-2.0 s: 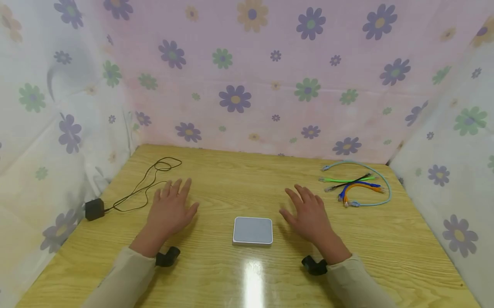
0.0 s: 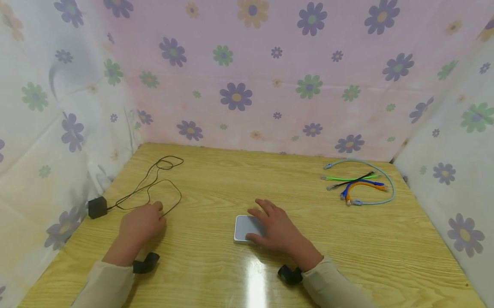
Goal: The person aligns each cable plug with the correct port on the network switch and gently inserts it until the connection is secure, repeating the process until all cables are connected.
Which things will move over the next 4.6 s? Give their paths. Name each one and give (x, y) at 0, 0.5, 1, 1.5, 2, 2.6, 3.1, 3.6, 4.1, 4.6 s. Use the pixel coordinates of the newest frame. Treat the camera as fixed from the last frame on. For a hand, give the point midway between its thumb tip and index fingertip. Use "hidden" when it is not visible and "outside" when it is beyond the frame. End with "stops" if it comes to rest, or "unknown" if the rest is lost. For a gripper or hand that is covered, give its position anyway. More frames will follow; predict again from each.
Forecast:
black power adapter with cord: (142, 185) (142, 186) (143, 186) (143, 187) (145, 185) stops
left hand: (156, 216) (149, 224) (158, 216) (170, 211) (182, 213) (199, 221) (214, 220) (219, 217) (221, 224) (223, 224)
right hand: (243, 223) (240, 227) (238, 231) (238, 232) (238, 230) (240, 227) (245, 226) stops

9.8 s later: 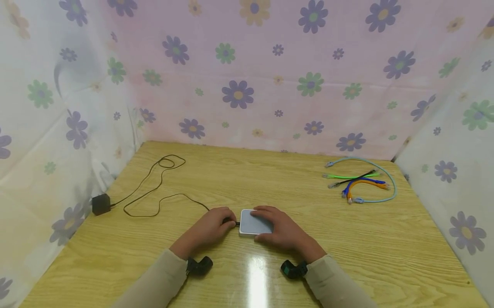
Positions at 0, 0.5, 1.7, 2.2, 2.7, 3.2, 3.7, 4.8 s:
white network switch: (257, 222) (258, 223) (258, 218) (260, 217) (260, 216) (257, 214) (254, 211) (235, 201)
black power adapter with cord: (154, 188) (156, 189) (159, 188) (166, 187) (176, 182) (186, 179) stops
left hand: (231, 224) (231, 224) (240, 223) (242, 216) (242, 209) (246, 204) (254, 211) (236, 202)
right hand: (247, 224) (248, 225) (251, 218) (258, 214) (260, 213) (259, 212) (254, 210) (235, 200)

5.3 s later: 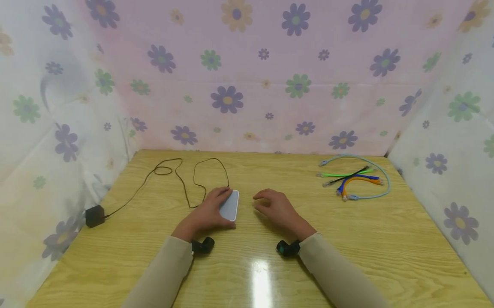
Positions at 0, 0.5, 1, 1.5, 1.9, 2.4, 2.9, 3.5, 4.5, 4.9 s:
right hand: (249, 202) (274, 194) (294, 186) (307, 182) (316, 180) (324, 181) (325, 182) (323, 181) (313, 179) (309, 180)

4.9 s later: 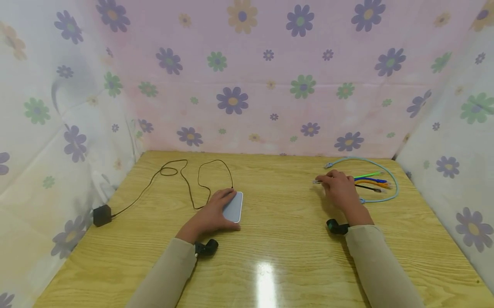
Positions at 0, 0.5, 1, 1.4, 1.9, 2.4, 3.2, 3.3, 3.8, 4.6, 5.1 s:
black ethernet cable: (352, 184) (347, 191) (341, 200) (335, 203) (327, 205) (321, 208) (309, 212) (307, 212) (301, 215) (291, 217) (285, 219)
right hand: (314, 181) (309, 186) (303, 189) (298, 191) (289, 195) (284, 200) (273, 205) (272, 206) (266, 209) (256, 214) (250, 217)

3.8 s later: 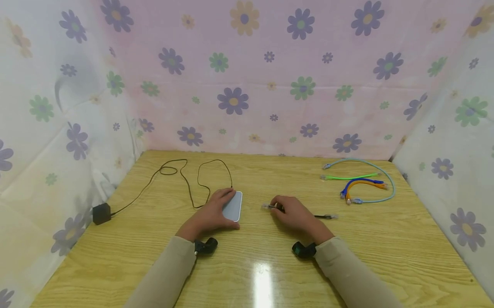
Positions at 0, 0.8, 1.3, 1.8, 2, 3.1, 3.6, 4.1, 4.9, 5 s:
black ethernet cable: (300, 214) (291, 216) (284, 218) (280, 217) (279, 217) stops
right hand: (265, 208) (255, 213) (250, 215) (246, 217) (246, 218) (243, 219) stops

